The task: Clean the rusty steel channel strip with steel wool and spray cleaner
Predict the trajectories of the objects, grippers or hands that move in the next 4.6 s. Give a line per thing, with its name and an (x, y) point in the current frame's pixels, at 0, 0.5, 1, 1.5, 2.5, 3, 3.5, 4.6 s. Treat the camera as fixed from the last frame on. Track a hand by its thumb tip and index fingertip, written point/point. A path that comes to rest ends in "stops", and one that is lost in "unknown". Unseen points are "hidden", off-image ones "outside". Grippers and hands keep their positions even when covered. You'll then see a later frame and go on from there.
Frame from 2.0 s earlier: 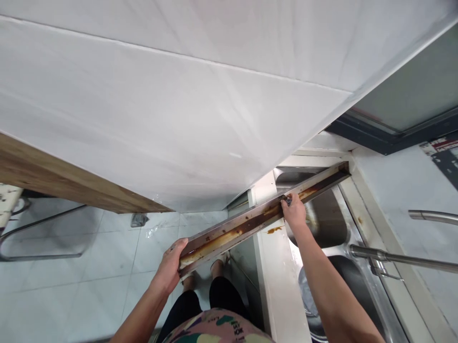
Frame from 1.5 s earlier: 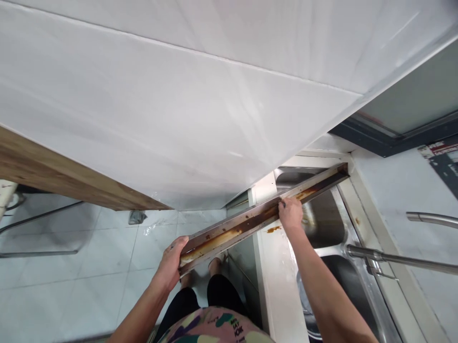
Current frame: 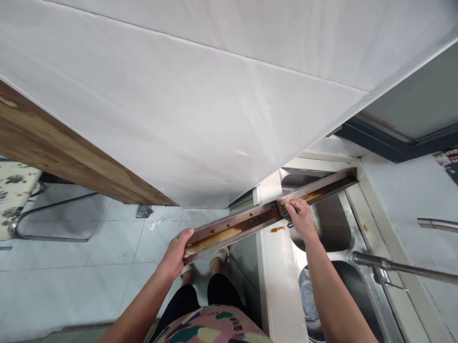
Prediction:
right hand: (288, 204)/(287, 207) (303, 207)/(298, 208) (305, 229)/(297, 226) (289, 230)/(285, 230) (289, 228)/(286, 222) (294, 223)/(289, 221) (293, 226)/(289, 226) (284, 209)/(281, 202)

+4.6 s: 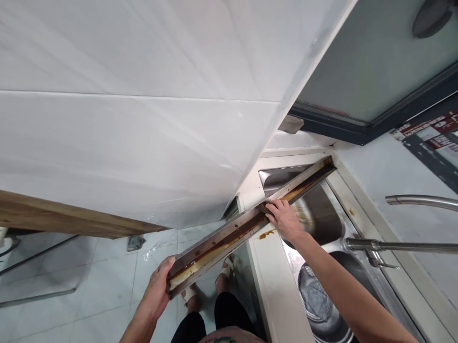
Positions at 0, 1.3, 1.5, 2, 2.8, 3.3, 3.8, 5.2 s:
long rusty steel channel strip: (256, 219) (253, 224) (252, 224) (255, 221) (254, 223) (252, 226) (252, 226) (215, 237)
steel wool scrubber: (266, 209) (277, 212) (264, 220) (282, 217) (265, 215) (242, 236) (262, 221) (242, 220)
left hand: (177, 257)/(181, 259) (176, 263)/(178, 266) (175, 262)/(177, 266) (177, 259)/(179, 261) (176, 262)/(179, 264) (177, 264)/(177, 269) (177, 263)/(177, 268) (55, 273)/(74, 264)
right hand: (269, 214)/(266, 207) (272, 213)/(273, 206) (264, 220)/(265, 211) (287, 212)/(286, 212) (265, 219)/(266, 215) (243, 239)/(245, 233) (263, 221)/(262, 218) (241, 224)/(241, 217)

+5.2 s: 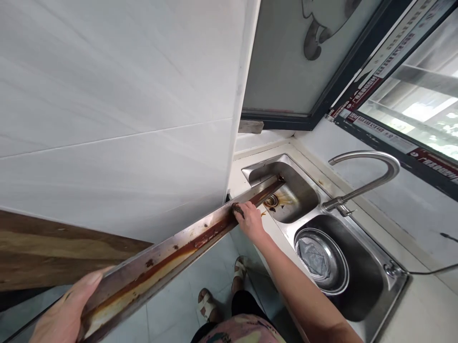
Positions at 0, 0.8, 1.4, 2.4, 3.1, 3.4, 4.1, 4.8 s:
long rusty steel channel strip: (218, 225) (240, 218) (237, 222) (228, 227) (233, 224) (233, 226) (233, 226) (228, 225)
steel wool scrubber: (237, 210) (253, 206) (153, 275) (161, 263) (201, 238) (193, 243) (192, 245) (147, 271)
left hand: (103, 273)/(111, 270) (157, 246)/(157, 240) (143, 245)/(165, 234) (135, 243)/(160, 231) (132, 246)/(157, 234) (132, 249)/(158, 235) (128, 251)/(156, 238) (133, 243)/(161, 232)
right hand: (237, 212)/(235, 207) (252, 209)/(249, 204) (158, 289)/(157, 281) (174, 265)/(161, 268) (206, 238)/(200, 241) (200, 245)/(191, 243) (196, 247)/(195, 250) (139, 294)/(142, 295)

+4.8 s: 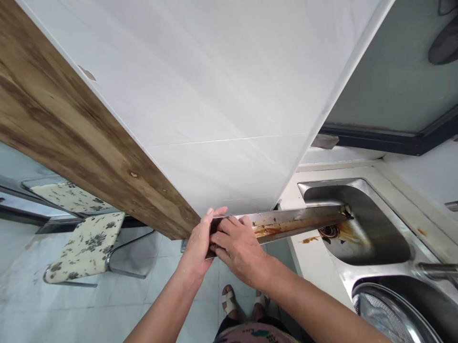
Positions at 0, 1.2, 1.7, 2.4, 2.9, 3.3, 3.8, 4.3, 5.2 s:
long rusty steel channel strip: (283, 224) (278, 218) (295, 217) (290, 216) (289, 211) (288, 210) (287, 212) (276, 214) (282, 212)
steel wool scrubber: (215, 232) (279, 214) (312, 214) (311, 214) (305, 216) (310, 208) (317, 210) (313, 210) (308, 209)
left hand: (214, 208)/(227, 209) (215, 204)/(222, 205) (223, 208)/(223, 207) (221, 199)/(221, 200) (222, 186)/(226, 191) (214, 189)/(216, 190) (203, 193)/(209, 194) unknown
right hand: (210, 244)/(211, 246) (279, 211)/(275, 213) (310, 216)/(308, 217) (303, 217)/(312, 211) (309, 224)/(305, 217) (312, 219)/(311, 202) (323, 220)/(317, 206) (318, 219)/(310, 205) (308, 218)/(307, 204)

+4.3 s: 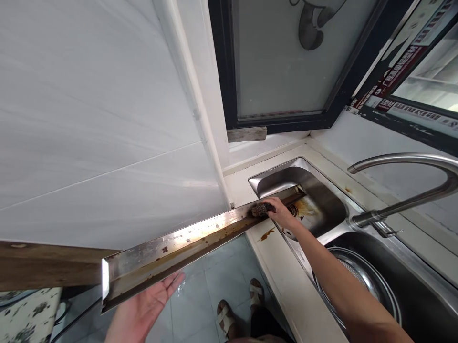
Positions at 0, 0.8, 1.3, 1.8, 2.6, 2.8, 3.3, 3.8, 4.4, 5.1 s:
long rusty steel channel strip: (229, 226) (226, 227) (223, 246) (220, 248) (251, 242) (258, 238) (261, 233) (271, 229) stops
steel wool scrubber: (260, 210) (255, 210) (246, 230) (243, 239) (261, 236) (270, 231) (275, 226) (277, 220) stops
right hand: (270, 214)/(261, 203) (261, 217)/(257, 203) (253, 239)/(251, 222) (245, 247)/(246, 231) (267, 244)/(266, 229) (277, 239)/(275, 225) (284, 234)/(279, 218) outside/(330, 335) unknown

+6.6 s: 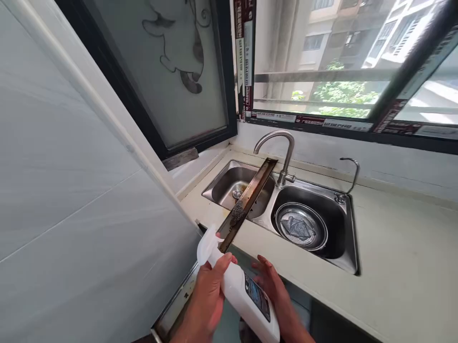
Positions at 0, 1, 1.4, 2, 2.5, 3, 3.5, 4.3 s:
white spray cleaner bottle: (240, 291) (257, 236) (262, 245) stops
left hand: (230, 253)/(224, 243) (237, 228)/(237, 226) (243, 227)/(243, 227) (243, 225)/(244, 233) stops
right hand: (271, 264)/(260, 257) (275, 244)/(266, 246) (284, 250)/(276, 250) (283, 248)/(275, 250) (282, 246)/(275, 250) (283, 245)/(275, 250) (282, 247)/(276, 249) (281, 249)/(274, 251)

